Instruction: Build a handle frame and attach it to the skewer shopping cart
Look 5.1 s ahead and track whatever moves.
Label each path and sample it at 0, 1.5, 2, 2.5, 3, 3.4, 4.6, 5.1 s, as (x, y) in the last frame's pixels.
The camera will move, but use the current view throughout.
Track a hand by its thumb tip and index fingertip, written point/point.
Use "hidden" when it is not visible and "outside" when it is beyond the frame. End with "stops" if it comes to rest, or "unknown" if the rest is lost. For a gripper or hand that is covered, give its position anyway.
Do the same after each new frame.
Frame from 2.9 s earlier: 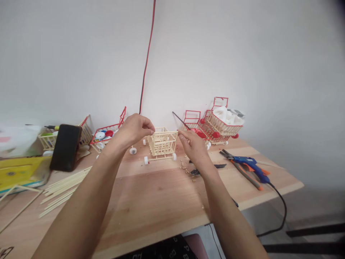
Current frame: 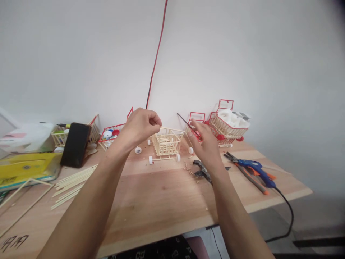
short bamboo skewer piece: (172, 129) (172, 172) (173, 172) (172, 171) (168, 172) (175, 164) hidden (166, 188)
black cutting pliers: (204, 171) (204, 171) (204, 171) (204, 171) (204, 171) (212, 178) (214, 165) (190, 196)
left hand: (156, 128)/(161, 130) (166, 170)/(169, 171) (172, 167)/(171, 171) (177, 166)/(177, 171) (175, 165)/(175, 168) (177, 166)/(174, 168) (182, 172)/(179, 178) (174, 170)/(174, 176)
right hand: (189, 133)/(187, 121) (176, 178)/(173, 182) (173, 179)/(169, 184) (168, 174)/(165, 183) (165, 181)/(160, 181) (219, 187)/(221, 181) (207, 180)/(202, 171) (194, 179)/(188, 171)

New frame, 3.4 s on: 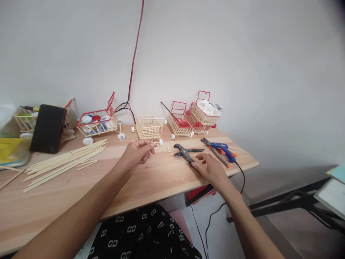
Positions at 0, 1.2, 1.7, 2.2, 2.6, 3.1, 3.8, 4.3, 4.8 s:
short bamboo skewer piece: (155, 143) hidden (147, 165) (148, 159) (149, 153) (151, 146) (150, 149) (150, 148) (156, 152)
black cutting pliers: (188, 157) (186, 142) (166, 171) (154, 164) (156, 169) (169, 157) (165, 158) (165, 159) (168, 159)
left hand: (156, 144)/(154, 147) (161, 149)/(159, 155) (155, 150)/(154, 155) unknown
right hand: (193, 162)/(195, 159) (180, 153)/(178, 148) (171, 156)/(168, 151) (161, 158)/(150, 161) (155, 184)/(146, 174) (173, 169)/(169, 164) (168, 172)/(171, 168) (167, 172)/(171, 169) (169, 171)/(177, 176)

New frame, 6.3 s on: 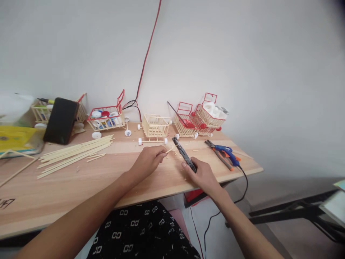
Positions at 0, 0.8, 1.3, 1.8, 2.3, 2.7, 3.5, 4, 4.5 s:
short bamboo skewer piece: (169, 151) (171, 154) (171, 154) (171, 153) (171, 153) (172, 149) (161, 116) stops
black cutting pliers: (184, 154) (183, 158) (183, 158) (183, 158) (183, 157) (195, 149) (184, 152) stops
left hand: (166, 155)/(167, 160) (166, 158)/(167, 163) (167, 159)/(168, 163) (167, 158)/(168, 162) (167, 157)/(168, 162) (169, 154)/(169, 159) (160, 115)/(159, 115) (161, 117)/(161, 118) (160, 117)/(160, 118)
right hand: (183, 164)/(192, 171) (182, 166)/(192, 181) (182, 166)/(190, 181) (182, 167)/(191, 180) (182, 166)/(192, 177) (192, 153)/(197, 166) (185, 159)/(192, 153) stops

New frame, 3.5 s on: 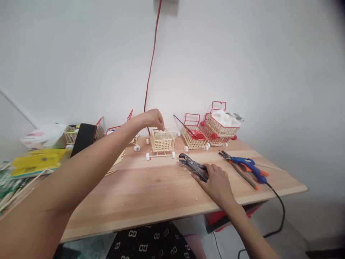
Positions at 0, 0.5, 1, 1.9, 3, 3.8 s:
short bamboo skewer piece: (164, 132) (165, 132) (166, 132) (165, 133) (152, 158) (165, 156)
black cutting pliers: (193, 166) (193, 167) (192, 167) (193, 166) (201, 164) (205, 168)
left hand: (163, 130)/(162, 130) (164, 132)/(165, 133) (163, 132)/(164, 133) (164, 134)/(164, 134) (157, 156)/(158, 160) (163, 162)/(165, 171)
right hand: (195, 174)/(203, 167) (195, 174)/(203, 167) (195, 174)/(202, 167) (195, 174)/(203, 167) (200, 163)/(205, 156) (163, 152)/(162, 158)

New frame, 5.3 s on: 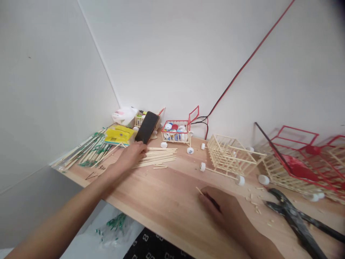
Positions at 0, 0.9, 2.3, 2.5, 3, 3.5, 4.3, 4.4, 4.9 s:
short bamboo skewer piece: (201, 192) (203, 188) (233, 214) stops
pair of short bamboo sticks: (154, 150) (153, 148) (207, 178) (223, 180) (212, 174) (224, 187) (226, 187) (226, 186) (224, 188)
left hand: (144, 154)/(146, 156) (146, 149)/(146, 153) (208, 194)/(202, 188) (233, 200)/(225, 193) (216, 179)/(214, 176) (219, 189)/(218, 186) (232, 202)/(229, 195) (232, 198)/(228, 193) (232, 201)/(225, 202)
right hand: (201, 195)/(204, 204) (202, 190)/(207, 201) (216, 189)/(212, 183) (224, 186)/(219, 182) (226, 186)/(225, 188) (230, 184)/(229, 189) (231, 187)/(230, 192) (228, 187)/(229, 191) (227, 188)/(225, 192)

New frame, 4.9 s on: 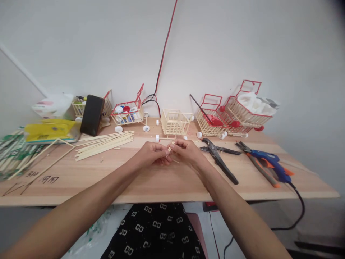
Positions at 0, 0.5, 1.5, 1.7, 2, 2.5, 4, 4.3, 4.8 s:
black cutting pliers: (218, 156) (218, 156) (218, 156) (218, 156) (218, 156) (218, 156) (223, 155) (216, 158) (204, 159)
pair of short bamboo sticks: (170, 147) (170, 156) (170, 154) (169, 152) (168, 150) (171, 147) (173, 145) (192, 143) (189, 152)
left hand: (173, 153)/(171, 156) (171, 161)/(168, 167) (173, 154)/(171, 159) (170, 154)/(169, 160) (169, 153)/(168, 158) (171, 149)/(170, 154) (177, 145)/(177, 149) (195, 146)/(193, 150) (194, 152)/(191, 157)
right hand: (170, 145)/(171, 150) (173, 154)/(172, 155) (173, 153)/(172, 155) (172, 152)/(172, 154) (172, 149)/(170, 149) (245, 154)/(244, 152) (228, 163)/(218, 167) (221, 168)/(216, 174) (207, 172)/(204, 172)

